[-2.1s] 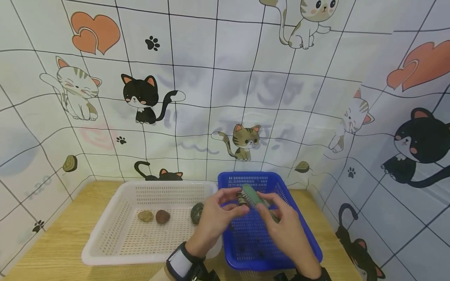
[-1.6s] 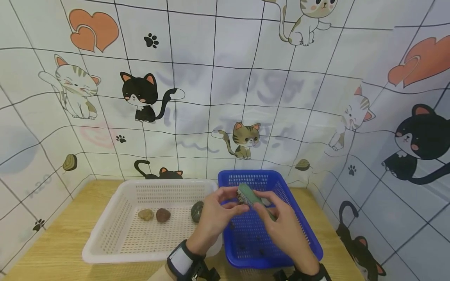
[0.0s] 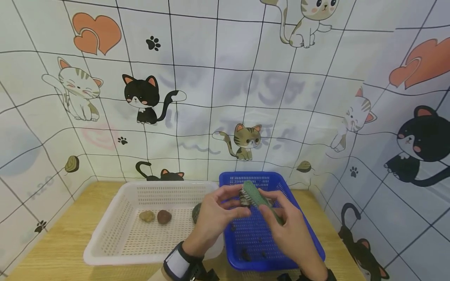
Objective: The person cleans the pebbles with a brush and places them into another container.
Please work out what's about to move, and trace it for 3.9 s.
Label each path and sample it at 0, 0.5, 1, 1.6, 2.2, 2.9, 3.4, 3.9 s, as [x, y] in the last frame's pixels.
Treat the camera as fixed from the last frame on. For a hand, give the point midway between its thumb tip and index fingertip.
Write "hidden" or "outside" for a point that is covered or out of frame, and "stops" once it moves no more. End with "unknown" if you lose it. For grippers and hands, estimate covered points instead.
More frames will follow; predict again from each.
green scrub brush: [261, 201] [260, 200] [260, 202] [261, 203] [257, 202] [258, 212] [261, 211] [261, 210]
right hand: [261, 199] [261, 199] [260, 202] [261, 202] [259, 203] [259, 210] [262, 211] [263, 210]

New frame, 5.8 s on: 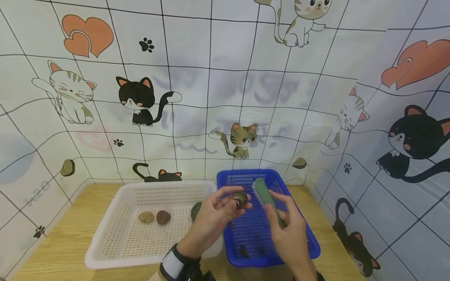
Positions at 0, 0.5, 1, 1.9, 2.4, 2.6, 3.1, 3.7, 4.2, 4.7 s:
green scrub brush: [267, 200] [267, 202] [260, 200] [265, 197] [267, 195] [268, 195] [270, 191] [280, 187] [284, 185] [287, 184]
dark striped pebble: [240, 200] [233, 199] [205, 203] [176, 197] [181, 207] [181, 209] [184, 213] stops
left hand: [244, 194] [235, 193] [209, 197] [187, 202] [186, 215] [184, 216] [194, 202] [227, 189] [257, 200] [271, 202]
right hand: [270, 198] [269, 200] [263, 199] [267, 195] [271, 194] [271, 194] [275, 192] [285, 189] [290, 187] [293, 186]

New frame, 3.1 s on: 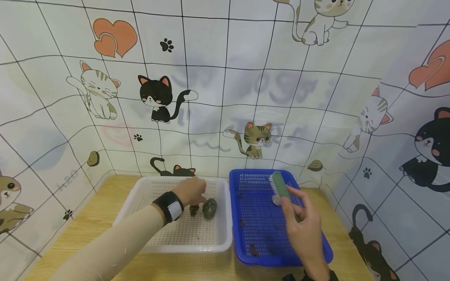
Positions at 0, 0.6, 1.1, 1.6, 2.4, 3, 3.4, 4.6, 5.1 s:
green scrub brush: [283, 191] [293, 188] [298, 186] [301, 186] [305, 185] [305, 184] [307, 184] [290, 189] [273, 195]
pale grey pebble: [276, 200] [276, 200] [276, 200] hidden hidden hidden hidden [258, 188] [254, 190]
left hand: [206, 198] [239, 188] [269, 200] [284, 203] [284, 201] [283, 205] [284, 198] [259, 185] [254, 187]
right hand: [287, 193] [298, 190] [303, 188] [306, 188] [309, 187] [311, 186] [313, 187] [295, 192] [278, 197]

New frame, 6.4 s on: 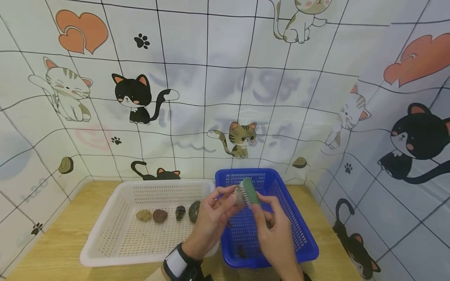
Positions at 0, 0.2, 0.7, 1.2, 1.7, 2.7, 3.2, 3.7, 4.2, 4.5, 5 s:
green scrub brush: [252, 197] [250, 198] [247, 197] [245, 199] [242, 200] [242, 210] [244, 209] [247, 204] [247, 201] [248, 206] [250, 202]
pale grey pebble: [239, 195] [237, 194] [237, 198] [237, 200] [235, 200] [230, 200] [232, 200] [233, 200] [235, 202] stops
right hand: [255, 200] [254, 199] [252, 202] [250, 205] [249, 208] [248, 216] [249, 214] [251, 210] [252, 208] [252, 212] [254, 209]

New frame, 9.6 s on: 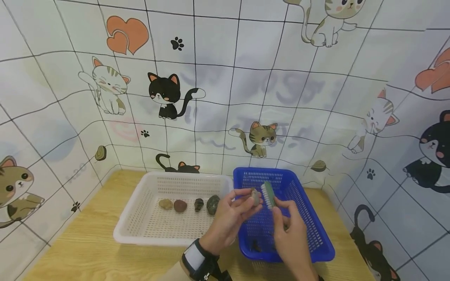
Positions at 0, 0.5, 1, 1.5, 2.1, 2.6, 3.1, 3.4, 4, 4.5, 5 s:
pale grey pebble: [256, 197] [252, 193] [252, 196] [251, 197] [250, 194] [246, 191] [249, 192] [252, 195] [256, 197] [258, 200] [254, 193]
left hand: [256, 195] [255, 193] [256, 194] [255, 195] [253, 193] [249, 186] [253, 187] [257, 191] [259, 192] [262, 196] [260, 192]

